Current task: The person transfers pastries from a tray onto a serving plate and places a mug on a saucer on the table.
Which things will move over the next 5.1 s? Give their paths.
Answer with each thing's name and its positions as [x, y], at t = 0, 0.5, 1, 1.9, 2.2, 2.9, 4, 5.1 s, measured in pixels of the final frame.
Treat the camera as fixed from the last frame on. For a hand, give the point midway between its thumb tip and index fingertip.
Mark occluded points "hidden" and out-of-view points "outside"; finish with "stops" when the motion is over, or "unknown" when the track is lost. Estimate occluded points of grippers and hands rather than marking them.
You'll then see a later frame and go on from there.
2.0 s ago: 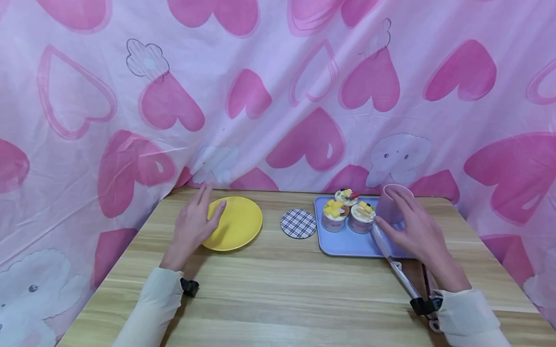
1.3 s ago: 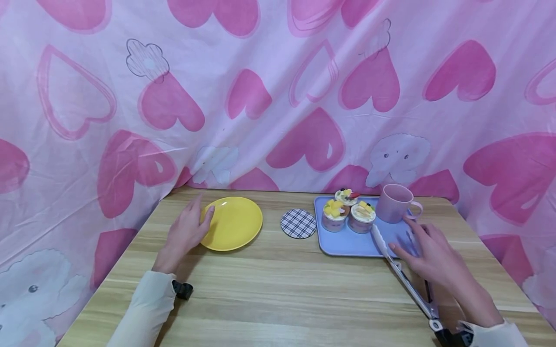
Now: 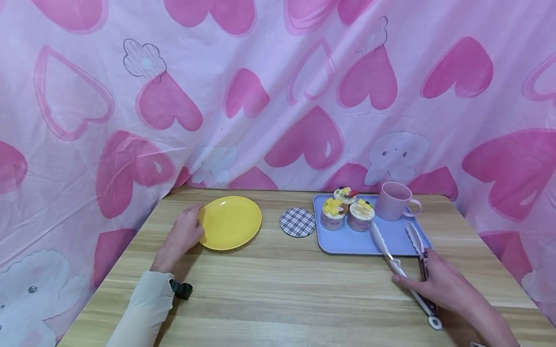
metal tongs with white tips: [411, 270] [414, 270] [412, 261] [410, 253] [408, 252] [406, 249] [399, 242] [401, 241]
right hand: [413, 261] [418, 264] [418, 264] [417, 255] [416, 255] [415, 254] [406, 249] [407, 249]

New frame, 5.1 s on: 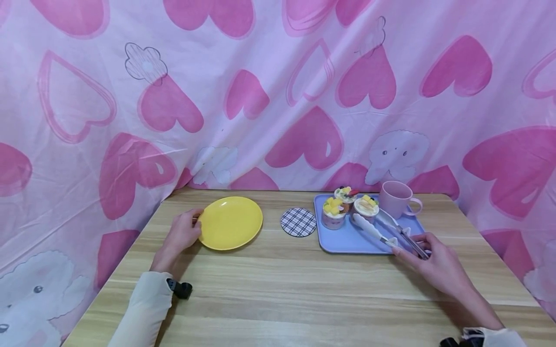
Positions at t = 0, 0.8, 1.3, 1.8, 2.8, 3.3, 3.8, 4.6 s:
metal tongs with white tips: [401, 240] [404, 236] [403, 234] [399, 230] [370, 222] [361, 223] [350, 225] [340, 227]
cream cupcake with yellow fruit and dark berry: [366, 210] [367, 204] [367, 199] [361, 196] [332, 191] [323, 194] [313, 197] [302, 202]
right hand: [407, 247] [412, 244] [411, 240] [405, 237] [376, 228] [366, 229] [356, 231] [343, 235]

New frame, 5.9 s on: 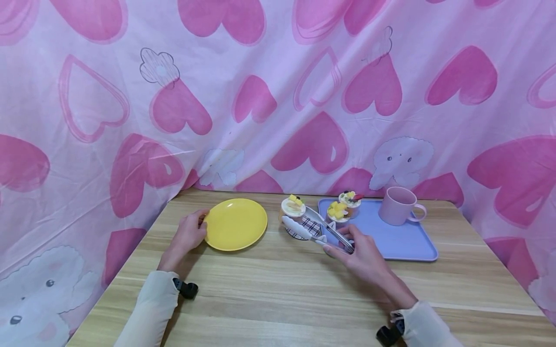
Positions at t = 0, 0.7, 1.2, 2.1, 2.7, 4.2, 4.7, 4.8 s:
metal tongs with white tips: [328, 234] [319, 234] [311, 233] [300, 230] [293, 228] [279, 227] [275, 226] [274, 226]
cream cupcake with yellow fruit and dark berry: [293, 210] [284, 211] [277, 210] [267, 208] [261, 206] [249, 207] stops
right hand: [332, 240] [322, 240] [314, 239] [303, 236] [296, 234] [281, 235] [278, 234] [277, 233]

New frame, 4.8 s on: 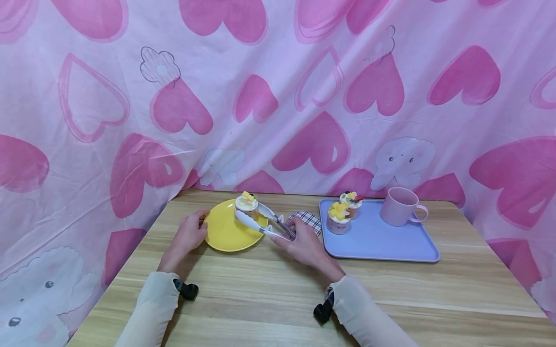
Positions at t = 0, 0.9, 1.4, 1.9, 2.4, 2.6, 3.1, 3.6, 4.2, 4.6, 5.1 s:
metal tongs with white tips: [275, 227] [268, 225] [265, 225] [265, 225] [268, 224] [270, 224] [276, 223] [286, 222] [296, 224] [306, 223] [317, 218]
right hand: [278, 234] [271, 230] [267, 231] [267, 231] [270, 231] [272, 230] [279, 230] [288, 227] [298, 229] [308, 227] [320, 225]

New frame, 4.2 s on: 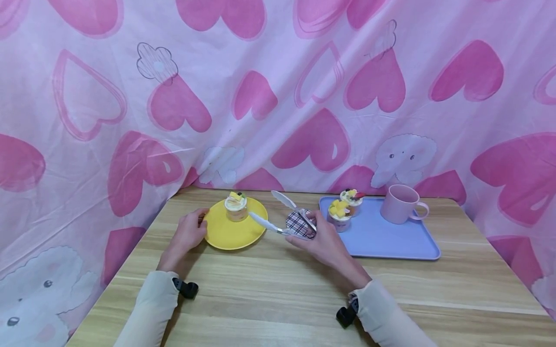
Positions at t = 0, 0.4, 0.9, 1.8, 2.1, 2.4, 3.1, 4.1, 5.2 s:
metal tongs with white tips: [296, 223] [305, 222] [317, 216] [339, 213] [343, 214] [352, 214] [365, 219] [371, 227] [378, 232]
right hand: [298, 228] [308, 226] [320, 224] [340, 218] [347, 218] [355, 217] [368, 221] [375, 230] [382, 236]

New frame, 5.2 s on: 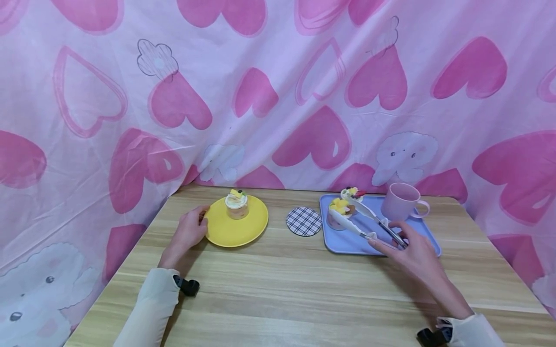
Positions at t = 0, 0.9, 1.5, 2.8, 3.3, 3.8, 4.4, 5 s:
metal tongs with white tips: [379, 230] [373, 232] [371, 232] [366, 230] [360, 229] [352, 228] [343, 227] [336, 227]
cupcake piled with yellow mango chunks: [340, 213] [340, 213] [340, 213] [335, 209] [328, 207] [321, 207] [313, 206] [306, 207]
right hand: [382, 235] [376, 238] [374, 238] [371, 235] [364, 233] [356, 232] [347, 231] [339, 231]

